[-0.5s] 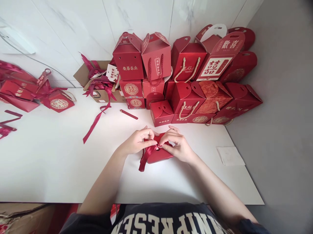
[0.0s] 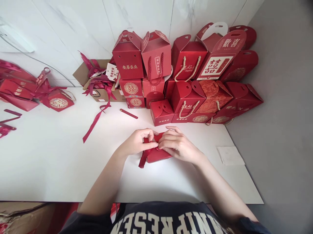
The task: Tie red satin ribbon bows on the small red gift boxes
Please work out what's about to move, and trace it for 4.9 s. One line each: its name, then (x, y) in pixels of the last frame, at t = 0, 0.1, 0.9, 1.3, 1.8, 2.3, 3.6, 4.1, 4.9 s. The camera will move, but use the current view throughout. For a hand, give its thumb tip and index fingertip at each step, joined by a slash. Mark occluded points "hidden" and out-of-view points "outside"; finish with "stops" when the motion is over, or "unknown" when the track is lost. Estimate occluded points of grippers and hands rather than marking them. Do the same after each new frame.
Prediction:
red satin ribbon: (152, 147) (152, 147) (160, 146) (161, 142) (157, 145) (157, 145) (158, 140) (158, 143) (157, 143)
left hand: (158, 145)/(149, 143) (158, 146)/(149, 144) (152, 145)/(156, 149) (155, 142)/(157, 145) (155, 143)/(155, 145) (151, 136)/(149, 144) (146, 142)/(147, 142) (144, 151)/(155, 156) (150, 141)/(152, 140)
right hand: (162, 147)/(160, 150) (162, 147)/(160, 150) (163, 145)/(162, 148) (164, 142)/(162, 141) (161, 146)/(159, 144) (161, 146)/(160, 146) (172, 137)/(171, 139) (173, 135)/(172, 139) (174, 133)/(175, 137)

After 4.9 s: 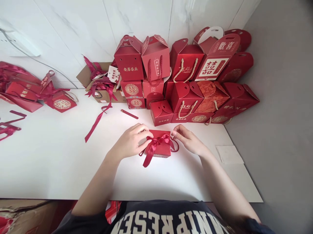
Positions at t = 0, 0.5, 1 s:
left hand: (150, 139)/(152, 139) (150, 133)/(144, 139) (149, 135)/(146, 137)
right hand: (173, 132)/(174, 136) (168, 144)/(174, 146) (170, 139)/(174, 144)

